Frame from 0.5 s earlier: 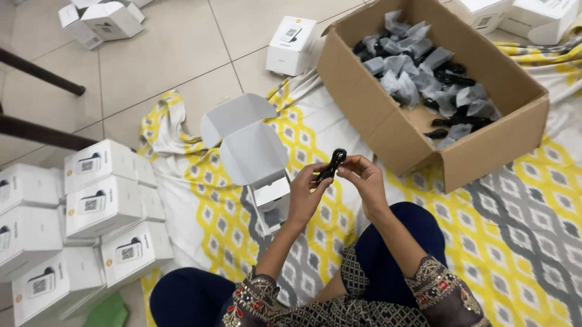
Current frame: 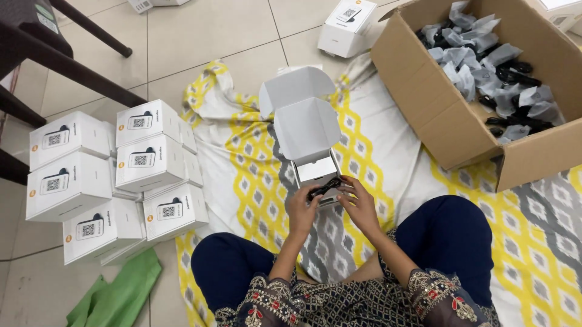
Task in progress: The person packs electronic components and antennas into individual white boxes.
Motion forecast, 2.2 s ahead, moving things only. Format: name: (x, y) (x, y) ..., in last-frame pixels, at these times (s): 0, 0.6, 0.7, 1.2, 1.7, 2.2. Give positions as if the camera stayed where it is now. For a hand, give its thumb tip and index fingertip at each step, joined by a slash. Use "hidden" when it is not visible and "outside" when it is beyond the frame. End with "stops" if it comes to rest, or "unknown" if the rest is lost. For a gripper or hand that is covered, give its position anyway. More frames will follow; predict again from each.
white box with hinged lid: (312, 154) (312, 154) (312, 154) (312, 154) (310, 161) (311, 177)
left hand: (321, 195)/(317, 185) (327, 199)/(327, 188) (325, 199)/(328, 188) (303, 182)/(304, 178) (269, 160)/(283, 152) (267, 172)/(280, 164)
right hand: (338, 197)/(342, 176) (339, 201)/(335, 189) (340, 202)/(334, 192) (348, 174)/(345, 167) (352, 129)/(335, 135) (350, 146)/(333, 149)

